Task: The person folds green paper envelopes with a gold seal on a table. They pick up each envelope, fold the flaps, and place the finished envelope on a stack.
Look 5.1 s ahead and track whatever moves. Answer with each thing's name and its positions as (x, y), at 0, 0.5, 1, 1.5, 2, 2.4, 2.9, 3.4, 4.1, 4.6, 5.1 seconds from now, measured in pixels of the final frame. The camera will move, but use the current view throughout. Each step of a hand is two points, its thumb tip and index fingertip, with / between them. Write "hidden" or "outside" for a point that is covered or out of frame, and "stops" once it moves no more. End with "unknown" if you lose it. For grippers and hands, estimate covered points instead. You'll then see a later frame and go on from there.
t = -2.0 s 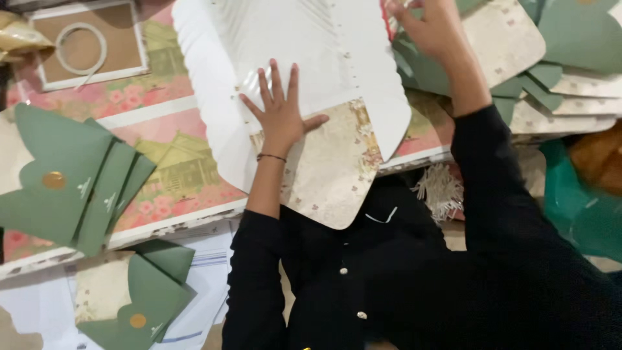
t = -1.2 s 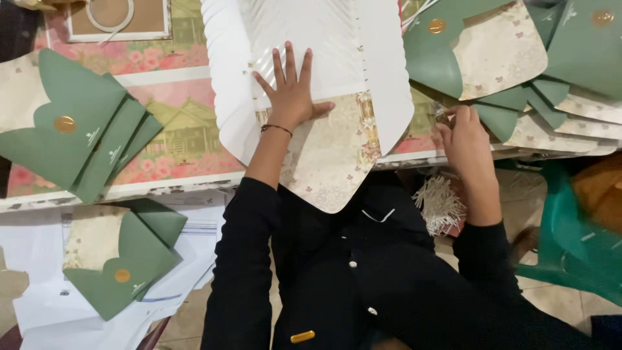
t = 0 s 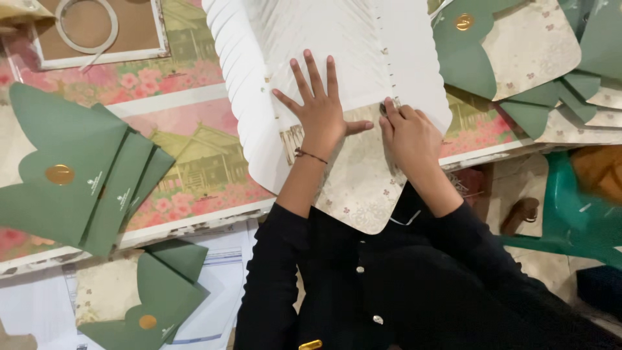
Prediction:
bunch of white tape backing strips: hidden (368, 54) outside outside outside outside (263, 45) (279, 79) (300, 124) hidden hidden
left hand: (376, 124)/(328, 56) (370, 126)/(328, 57) (366, 128)/(324, 58) (364, 128)/(324, 58) (367, 131)/(325, 57) (368, 129)/(324, 57) (372, 129)/(324, 62) (370, 128)/(320, 58) (364, 135)/(346, 118) (363, 140)/(343, 110) (360, 140)/(343, 112)
right hand: (383, 118)/(388, 99) (366, 66)/(372, 49) outside unknown

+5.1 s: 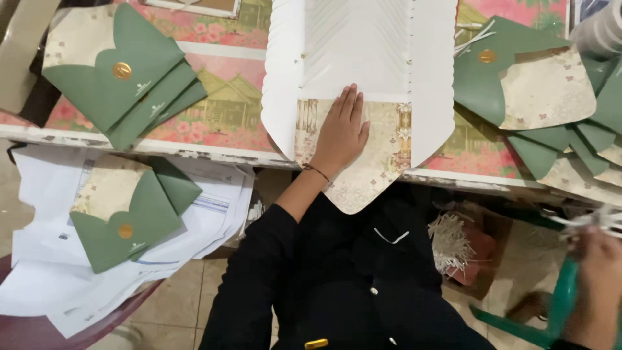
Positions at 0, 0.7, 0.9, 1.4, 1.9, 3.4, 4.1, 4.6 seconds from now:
green envelope with gold seal: (364, 139) (364, 139) (364, 139) (364, 139) (364, 139) (367, 155) stops
small metal ruler: hidden hidden hidden (486, 94) (466, 29) (493, 72) stops
left hand: (370, 121)/(362, 92) (372, 122)/(364, 94) (373, 119)/(367, 91) (373, 113)/(362, 80) (362, 96)/(350, 65) (367, 196)/(361, 167) (314, 122)/(309, 115) (313, 124)/(312, 121)

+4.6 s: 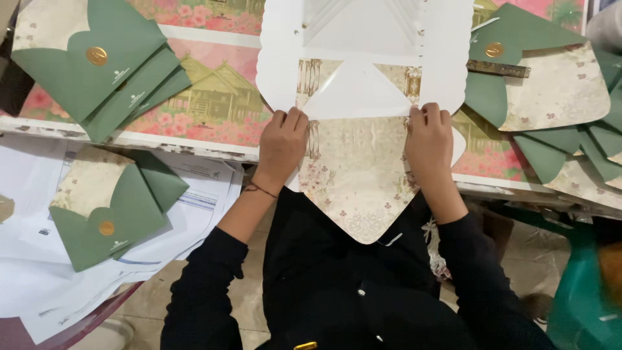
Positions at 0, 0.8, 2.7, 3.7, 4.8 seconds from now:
green envelope with gold seal: (358, 153) (358, 148) (353, 137) (358, 140) (371, 145)
left hand: (302, 122)/(300, 118) (286, 152)/(268, 124) (314, 144)/(306, 117) (324, 141)/(343, 110) (345, 136)/(338, 99)
right hand: (412, 118)/(414, 113) (433, 147)/(449, 139) (396, 135)/(400, 124) (398, 138)/(371, 106) (355, 232)/(333, 198)

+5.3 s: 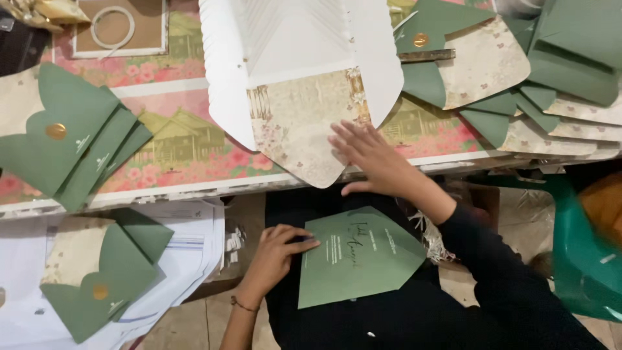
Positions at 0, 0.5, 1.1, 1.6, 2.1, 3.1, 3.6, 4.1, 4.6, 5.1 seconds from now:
green envelope with gold seal: (309, 112) (312, 159) (314, 154) (309, 155) (305, 155) (309, 153) (305, 155) (304, 153) (308, 152) (312, 154)
left hand: (293, 252)/(317, 241) (265, 160)/(267, 146) (266, 136)/(253, 128) (248, 160)/(236, 147) (274, 164)/(263, 143) (277, 179)/(272, 147) (268, 157)/(252, 141) (275, 154)/(264, 109) (281, 152)/(287, 126) (303, 160)/(283, 119)
right hand: (340, 189)/(331, 137) (345, 146)/(348, 131) (360, 117)/(365, 106) (386, 125)/(390, 110) (348, 149)/(348, 125) (363, 175)/(344, 128) (347, 139)/(336, 86) (346, 137)/(329, 131) (324, 141)/(307, 117) (324, 237)/(301, 217)

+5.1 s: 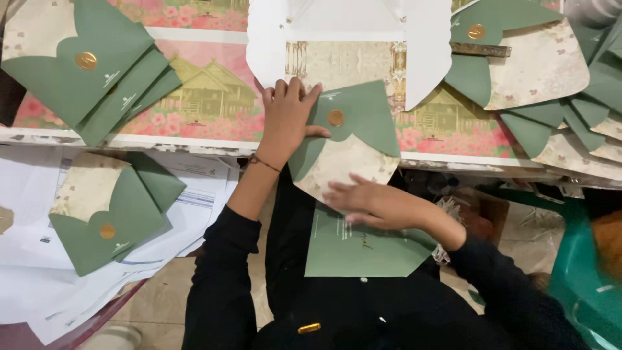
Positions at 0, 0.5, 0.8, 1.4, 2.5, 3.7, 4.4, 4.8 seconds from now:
green envelope with gold seal: (344, 131) (357, 233) stops
green envelope with gold seal: (346, 64) (346, 64) (349, 101) (351, 132) (350, 128) (348, 132) stops
left hand: (332, 136)/(319, 91) (312, 214)/(328, 210) (293, 195)/(316, 186) (292, 110)/(285, 90) (275, 135)/(260, 114) (309, 152)/(307, 113) (308, 132)/(289, 107) (308, 127)/(325, 96)
right hand: (343, 216)/(323, 192) (372, 153)/(373, 106) (358, 165)/(348, 155) (400, 104)/(405, 86) (444, 134)/(435, 123) (394, 160)/(384, 110) (387, 127)/(380, 85) (396, 127)/(376, 117)

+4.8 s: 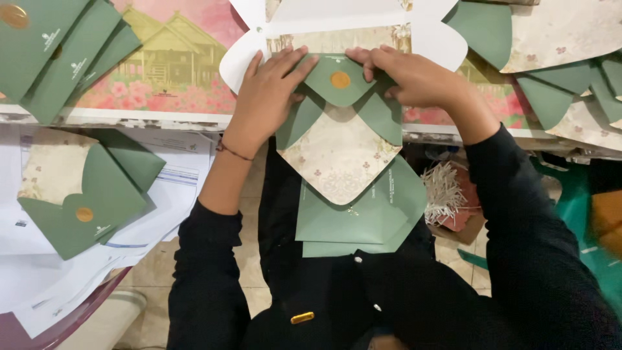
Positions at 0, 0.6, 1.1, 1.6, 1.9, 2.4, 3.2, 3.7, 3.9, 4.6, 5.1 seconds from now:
green envelope with gold seal: (340, 102) (339, 97) (341, 104) (352, 229) (347, 205) stops
green envelope with gold seal: (340, 41) (340, 41) (340, 41) (340, 41) (345, 73) (350, 116) (346, 110) (342, 106) (338, 105) (337, 97) (336, 97)
left hand: (297, 94)/(315, 57) (343, 83)/(329, 63) (348, 68)/(330, 44) (300, 216)/(316, 218) (284, 198)/(321, 190) (286, 97)/(271, 74) (280, 71)/(267, 74) (236, 110)/(197, 79) (268, 112)/(259, 86) (283, 137)/(286, 74) (294, 118)/(289, 72)
right hand: (399, 94)/(376, 82) (360, 93)/(356, 50) (322, 191)/(310, 153) (470, 95)/(459, 78) (355, 128)/(352, 87) (407, 63)/(411, 43) (403, 59)/(402, 53) (477, 91)/(459, 76) (406, 99)/(403, 79) (393, 131)/(376, 71) (388, 124)/(376, 72)

